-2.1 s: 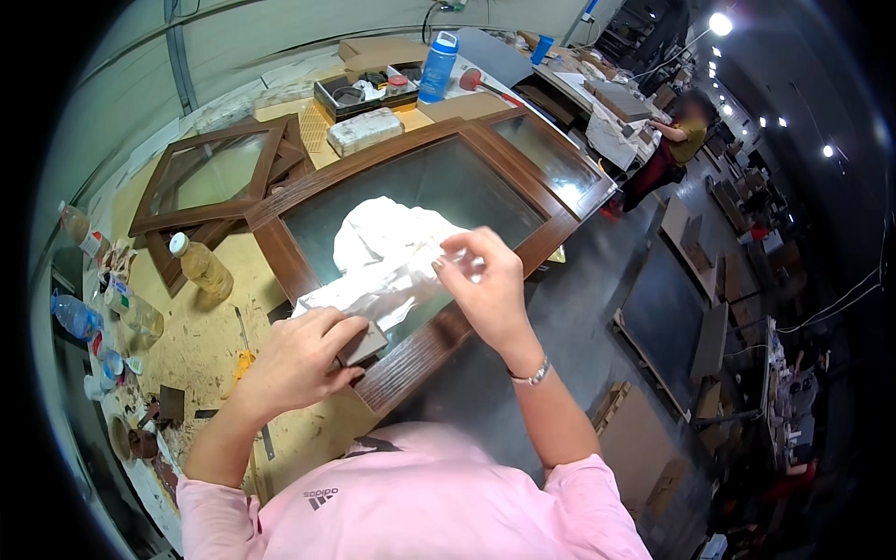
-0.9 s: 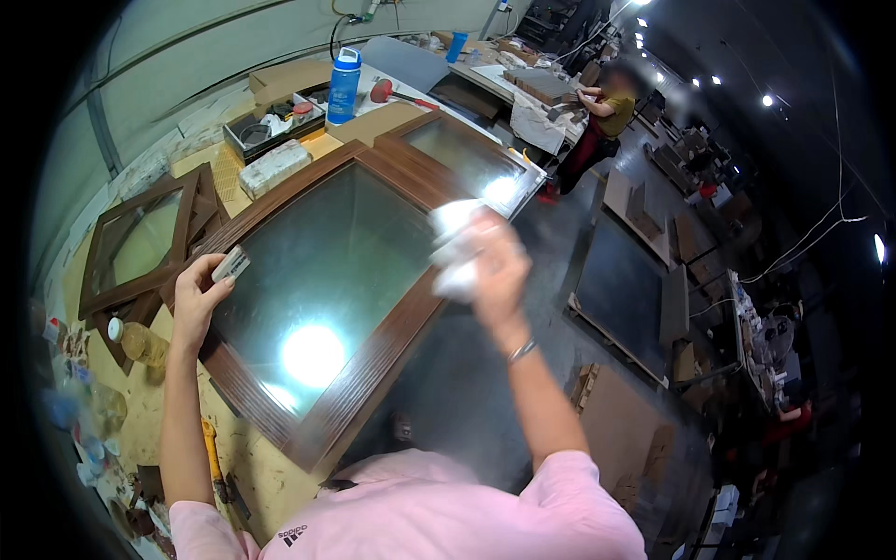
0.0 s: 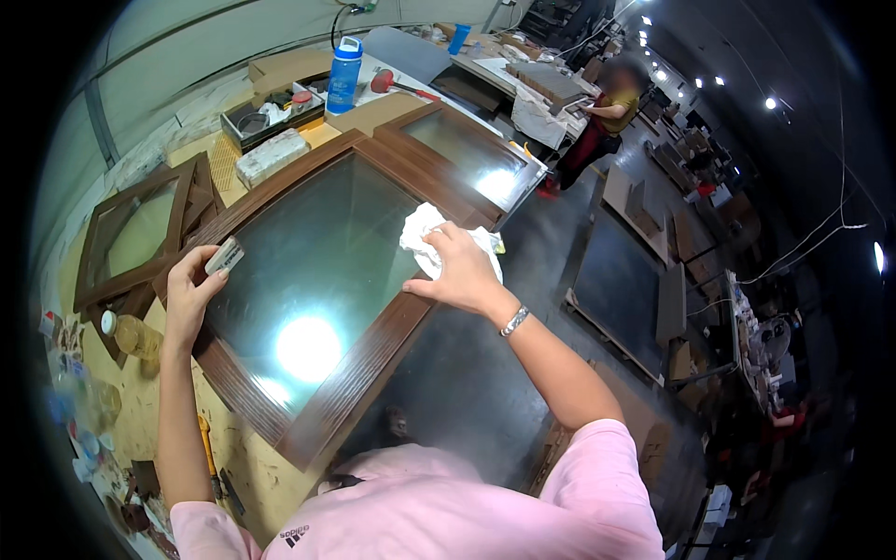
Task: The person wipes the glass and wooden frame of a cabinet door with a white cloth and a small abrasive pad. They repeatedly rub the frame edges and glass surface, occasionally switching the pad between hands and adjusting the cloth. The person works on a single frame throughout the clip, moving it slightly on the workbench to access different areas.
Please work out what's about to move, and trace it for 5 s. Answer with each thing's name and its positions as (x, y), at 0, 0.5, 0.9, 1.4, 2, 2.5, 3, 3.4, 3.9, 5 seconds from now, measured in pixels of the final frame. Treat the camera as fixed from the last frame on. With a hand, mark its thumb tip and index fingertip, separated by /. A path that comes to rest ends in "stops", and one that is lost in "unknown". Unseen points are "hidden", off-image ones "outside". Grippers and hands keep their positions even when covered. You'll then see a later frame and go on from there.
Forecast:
white cloth: (440, 241) (434, 244) (434, 243) (333, 401) (424, 283) (319, 446) (472, 222) (479, 227) (484, 232) (376, 341)
right hand: (416, 278)/(428, 242) (413, 289)/(431, 243) (415, 286)/(429, 242) (342, 444)/(315, 430) (435, 306)/(425, 287) (354, 454)/(335, 447) (476, 216)/(482, 212) (482, 217)/(483, 210) (484, 220)/(483, 214) (393, 349)/(375, 319)

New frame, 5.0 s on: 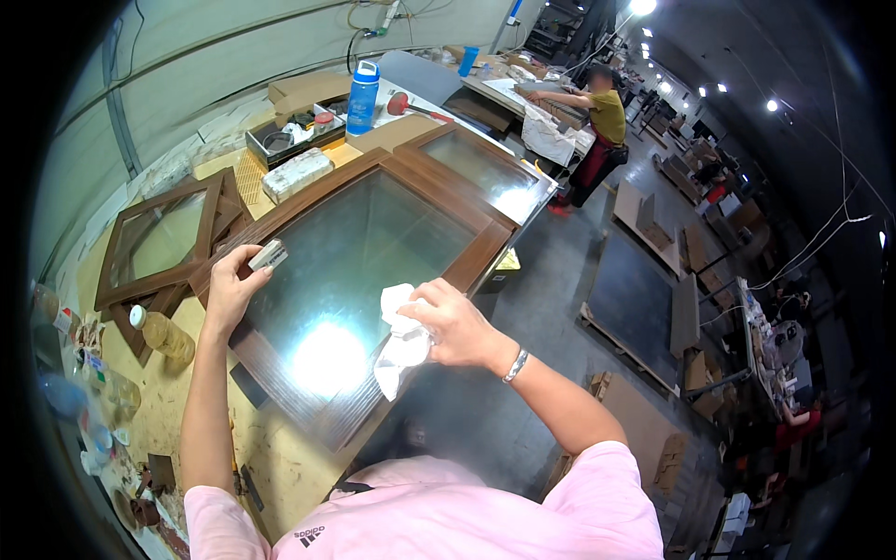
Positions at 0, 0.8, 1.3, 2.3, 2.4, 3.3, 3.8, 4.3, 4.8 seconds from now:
white cloth: (402, 336) (376, 310) (372, 310) (387, 301) (383, 300) (208, 266) (319, 404) (233, 320) (205, 245)
small gray abrasive pad: (267, 256) (159, 337) (152, 278) (169, 473) (181, 508) (165, 520) (165, 520) (165, 520) hidden
large wood-framed glass cabinet door: (356, 273) (338, 276) (335, 273) (338, 275) (338, 275) (338, 275) (338, 275) (338, 275) (345, 286)
left hand: (268, 270)/(265, 256) (186, 340)/(170, 320) (174, 275)/(161, 261) (180, 476)/(171, 470) (191, 513)/(181, 510) (209, 301)/(197, 280) (301, 442)/(311, 425) (229, 356)/(222, 329) (201, 258)/(203, 242)
right hand: (417, 344)/(402, 315) (374, 310)/(374, 300) (373, 313)/(373, 297) (392, 302)/(386, 289) (389, 301)/(382, 289) (345, 374)/(327, 326) (342, 367)/(330, 321) (344, 362)/(333, 318) (433, 215)/(455, 208)

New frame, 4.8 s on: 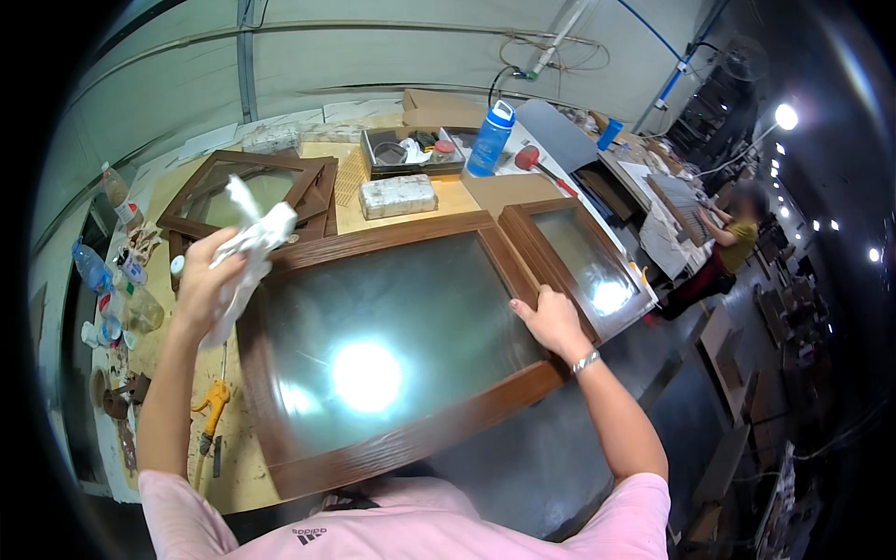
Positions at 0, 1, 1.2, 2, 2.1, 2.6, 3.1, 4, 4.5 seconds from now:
white cloth: (252, 249) (381, 289) (280, 305) (184, 450) (188, 475) (283, 525) (390, 510) (332, 418) (286, 277)
large wood-framed glass cabinet door: (395, 336) (412, 328) (411, 329) (400, 355) (400, 353) (378, 342) (381, 342) (430, 347) (388, 334)
left hand: (242, 263)/(252, 244) (369, 314)/(374, 301) (283, 329)/(282, 313) (181, 470)/(173, 454) (182, 490)/(179, 475) (276, 535)/(259, 518) (383, 505)/(371, 484) (339, 376)/(341, 368) (289, 275)/(287, 266)
right hand: (514, 305)/(540, 304) (511, 309)/(531, 304) (515, 301)/(527, 296) (485, 253)/(475, 213) (479, 247)/(471, 214) (479, 227)/(471, 207) (493, 235)/(481, 220) (563, 349)/(578, 334) (489, 444)/(522, 448)

